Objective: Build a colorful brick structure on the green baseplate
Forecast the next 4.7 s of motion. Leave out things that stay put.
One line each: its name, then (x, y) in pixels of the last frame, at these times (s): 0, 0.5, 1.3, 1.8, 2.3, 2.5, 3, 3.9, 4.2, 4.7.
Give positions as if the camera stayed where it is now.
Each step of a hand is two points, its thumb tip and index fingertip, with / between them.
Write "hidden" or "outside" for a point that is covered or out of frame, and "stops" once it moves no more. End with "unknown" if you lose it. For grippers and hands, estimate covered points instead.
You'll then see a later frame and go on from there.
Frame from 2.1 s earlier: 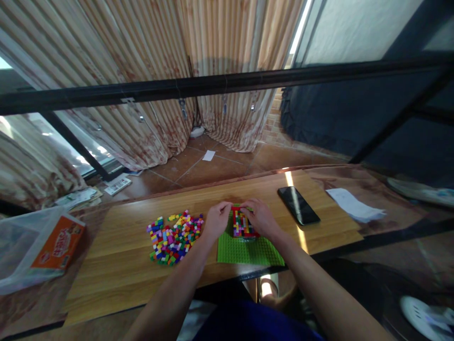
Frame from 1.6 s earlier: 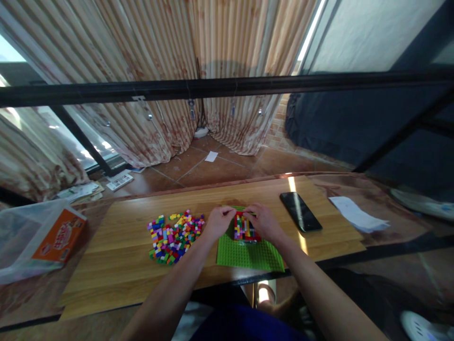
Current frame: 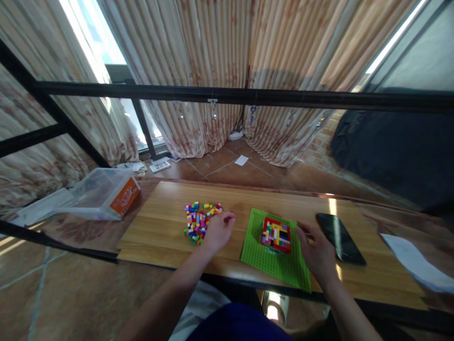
small yellow brick: hidden hidden hidden (221, 211) (255, 241) (256, 248) (265, 253) (280, 217) stops
left hand: (232, 219)/(237, 221) (211, 215)/(212, 214) (210, 214)/(213, 216) (222, 213)/(222, 213) (255, 247)/(255, 243) (258, 251)/(258, 250) (260, 254)/(260, 254) (241, 245)/(245, 244) stops
right hand: (296, 230)/(295, 225) (290, 244)/(287, 238) (287, 241)/(284, 238) (292, 239)/(288, 236) (257, 245)/(256, 240) (258, 249)/(257, 247) (270, 252)/(267, 248) (281, 218)/(282, 218) (280, 218)/(280, 218) (279, 218)/(277, 218)

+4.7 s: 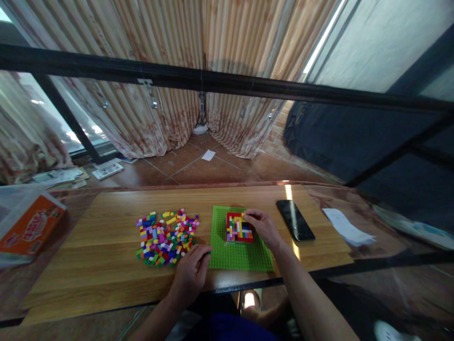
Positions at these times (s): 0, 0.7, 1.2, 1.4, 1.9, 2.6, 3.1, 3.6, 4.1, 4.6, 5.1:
long yellow brick: hidden hidden hidden hidden hidden hidden hidden hidden (211, 238) (233, 250) (247, 227)
left hand: (209, 256)/(214, 253) (212, 259)/(220, 249) (211, 260)/(219, 251) (211, 260)/(219, 251) (209, 261)/(220, 251) (170, 230)/(177, 226) (166, 225)/(173, 219) (171, 220)/(172, 221) (210, 234)/(212, 234) (234, 245)/(237, 238) (221, 246)/(223, 235)
right hand: (244, 216)/(243, 216) (241, 220)/(241, 218) (241, 220)/(241, 218) (240, 220)/(240, 219) (245, 230)/(247, 217) (235, 240)/(241, 223) (242, 241)/(244, 227) (251, 244)/(251, 235) (243, 249)/(240, 239) (234, 260)/(232, 242) (249, 232)/(247, 223)

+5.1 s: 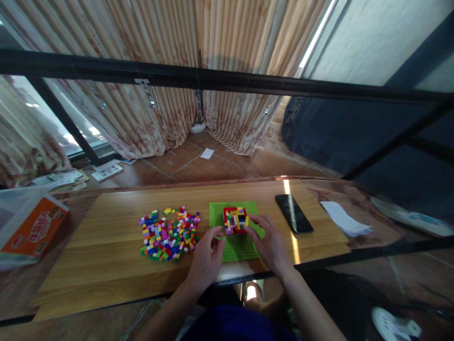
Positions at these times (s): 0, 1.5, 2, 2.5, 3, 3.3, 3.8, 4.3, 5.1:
long yellow brick: (247, 221) (235, 213) hidden hidden hidden (235, 217) stops
small dark brick: hidden hidden hidden hidden hidden hidden hidden (190, 242) (250, 219)
left hand: (222, 240)/(224, 230) (231, 227)/(235, 215) (231, 227)/(235, 215) (230, 228)/(235, 215) (229, 228)/(233, 215) (208, 242)/(212, 227) (162, 263)/(145, 240) (181, 257)/(157, 230) (173, 242)/(158, 225)
right hand: (248, 226)/(247, 217) (239, 215)/(236, 216) (237, 214)/(235, 216) (236, 214)/(235, 216) (236, 213)/(234, 216) (249, 218)/(246, 220) (204, 254)/(198, 251) (192, 241)/(189, 242) (250, 220)/(247, 216)

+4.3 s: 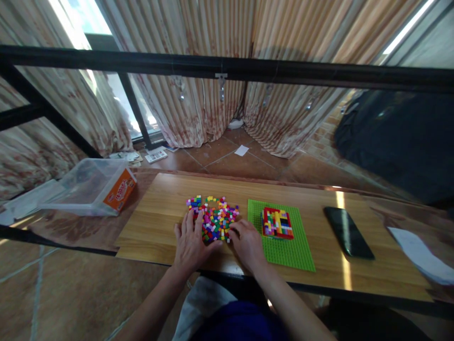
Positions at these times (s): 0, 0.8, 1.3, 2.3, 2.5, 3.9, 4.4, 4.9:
small dark brick: (228, 230) (296, 223) (291, 215) (286, 210) (285, 210) hidden hidden hidden
small green brick: hidden hidden hidden hidden hidden (235, 233) (236, 232) (276, 215)
left hand: (219, 241)/(202, 212) (215, 226)/(203, 208) stops
right hand: (231, 230)/(228, 230) (298, 224)/(292, 219) (294, 218)/(288, 216) (289, 211)/(280, 204) (288, 211)/(281, 206) (238, 231)/(234, 233) (239, 233)/(235, 236) (278, 221)/(276, 221)

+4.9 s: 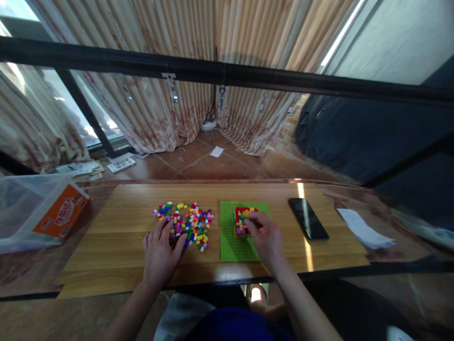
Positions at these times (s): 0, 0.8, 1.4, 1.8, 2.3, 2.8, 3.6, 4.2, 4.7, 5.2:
small green brick: (245, 215) (257, 208) (257, 208) hidden hidden hidden hidden hidden hidden hidden
tiny yellow brick: hidden hidden hidden hidden (206, 246) (209, 245) (251, 212) stops
right hand: (247, 221)/(245, 221) (259, 210)/(257, 212) (258, 212)/(257, 214) (259, 215)/(256, 213) (210, 249)/(206, 249) (214, 244)/(209, 247) (252, 212)/(250, 213) stops

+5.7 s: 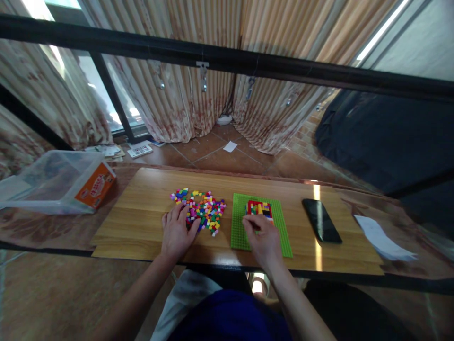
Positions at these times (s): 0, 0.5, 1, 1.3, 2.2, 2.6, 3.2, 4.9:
small white brick: (214, 234) (210, 235) (218, 228) (254, 214) (266, 206) (266, 206) (264, 207) hidden
right hand: (245, 221)/(241, 222) (212, 235)/(216, 233) (223, 230)/(217, 229) (256, 219)/(252, 216) (267, 205)/(263, 205) (268, 204)/(265, 204) (267, 204)/(265, 205) (193, 296)/(175, 294)

